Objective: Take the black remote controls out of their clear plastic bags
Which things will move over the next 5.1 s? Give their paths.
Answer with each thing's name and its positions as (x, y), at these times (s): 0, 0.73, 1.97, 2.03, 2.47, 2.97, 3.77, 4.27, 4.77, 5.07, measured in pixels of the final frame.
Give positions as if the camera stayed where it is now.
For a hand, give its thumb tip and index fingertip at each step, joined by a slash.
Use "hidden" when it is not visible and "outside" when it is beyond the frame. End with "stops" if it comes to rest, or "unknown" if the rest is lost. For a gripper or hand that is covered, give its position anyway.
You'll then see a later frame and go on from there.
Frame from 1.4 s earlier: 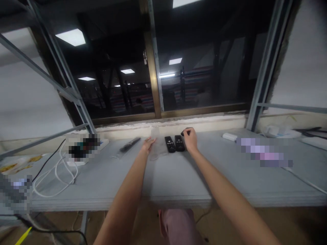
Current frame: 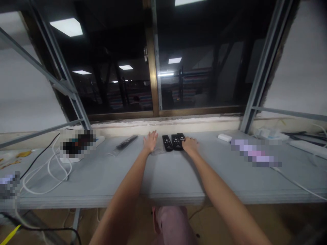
black remote control: (127, 142) (129, 141) hidden hidden (162, 127) (157, 134) (150, 133) (153, 134) (156, 135) (156, 135)
clear plastic bag: (124, 145) (124, 146) hidden hidden (162, 134) (162, 140) (159, 134) (159, 136) (162, 137) (162, 137)
left hand: (157, 136)/(158, 132) (129, 143)/(129, 140) unknown
right hand: (185, 141)/(185, 140) (183, 141)/(182, 141) (175, 139)/(171, 138) (173, 140)/(169, 138) (164, 136)/(164, 129) (164, 136)/(160, 135) (170, 134)/(167, 134) (168, 137)/(163, 135) (171, 137)/(163, 136) (166, 139)/(163, 135)

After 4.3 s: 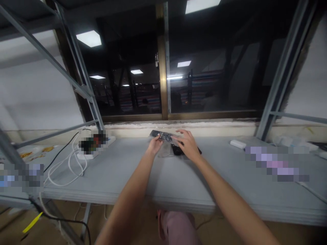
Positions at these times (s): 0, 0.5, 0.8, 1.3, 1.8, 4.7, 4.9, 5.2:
black remote control: (161, 136) (164, 137) (165, 138) (167, 137) (165, 135) (203, 144) stops
clear plastic bag: (168, 138) (169, 140) (171, 141) (172, 141) (171, 140) hidden (167, 151) (167, 151)
right hand: (177, 140)/(171, 138) (179, 140)/(171, 139) (175, 141)/(172, 137) (178, 142)/(170, 135) (176, 142)/(172, 138) (205, 144)/(203, 141) (206, 143)/(204, 141) (200, 139)/(198, 136)

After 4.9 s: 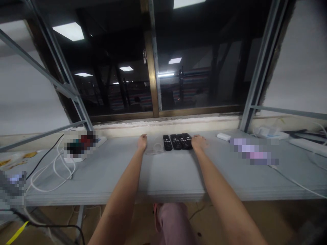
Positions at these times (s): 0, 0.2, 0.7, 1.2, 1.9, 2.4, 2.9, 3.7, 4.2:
clear plastic bag: (155, 146) (155, 146) (155, 146) (155, 146) (155, 146) (155, 146) (155, 146) (154, 145) (162, 127)
right hand: (195, 138)/(194, 136) (190, 134)/(188, 132) (157, 147)/(155, 144) (162, 138)/(163, 146) (165, 133)/(163, 143) (164, 133)/(164, 143) (165, 133)/(163, 143) (162, 147)/(160, 148) (174, 133)/(173, 132)

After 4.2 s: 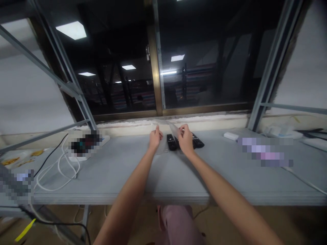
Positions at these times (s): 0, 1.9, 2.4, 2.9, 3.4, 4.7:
black remote control: (197, 141) (197, 141) (197, 141) (195, 140) (194, 139) (170, 139)
clear plastic bag: (168, 127) (142, 137) (143, 137) (140, 138) (139, 137) (142, 137)
left hand: (156, 125)/(162, 133) (149, 131)/(146, 131) (149, 131)/(146, 131) (147, 131)/(145, 132) (148, 131)/(145, 133) (144, 132)/(144, 131)

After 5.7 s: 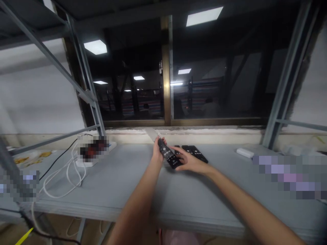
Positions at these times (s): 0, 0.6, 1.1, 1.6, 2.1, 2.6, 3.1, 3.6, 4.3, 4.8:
black remote control: (169, 154) (180, 146) (141, 148) (132, 156) stops
clear plastic bag: (167, 159) (167, 159) (167, 159) (167, 159) (167, 159) (167, 159) (167, 159) (169, 160) (183, 142) (180, 146)
clear plastic bag: (169, 147) (181, 148) (144, 154) (134, 159) stops
right hand: (175, 170)/(169, 148) (182, 148)/(180, 145) (174, 161)/(169, 149) (170, 169)/(163, 168) (169, 172)/(160, 171) (180, 160)/(175, 155) (171, 169)/(167, 159) (176, 165)/(173, 168) (189, 149)/(188, 149) (190, 151)/(187, 149)

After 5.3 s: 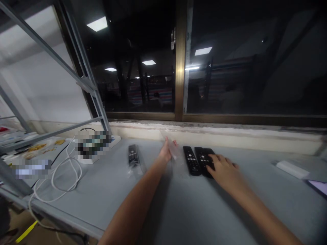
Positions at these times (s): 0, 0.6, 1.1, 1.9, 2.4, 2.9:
black remote control: (211, 155) (213, 161) (220, 155) (209, 167) (200, 158) (191, 164)
clear plastic bag: (170, 146) (175, 146) (170, 145) (164, 142) (173, 141) (173, 141)
left hand: (167, 136)/(175, 139) (170, 138)/(179, 142) (166, 137)/(174, 138) (158, 136)/(165, 135) (168, 134)/(174, 133) (173, 140)/(181, 139)
right hand: (209, 163)/(208, 157) (218, 167)/(213, 159) (216, 149)/(205, 152) (205, 173)/(194, 159) (194, 165)/(192, 150) (185, 177)/(183, 152)

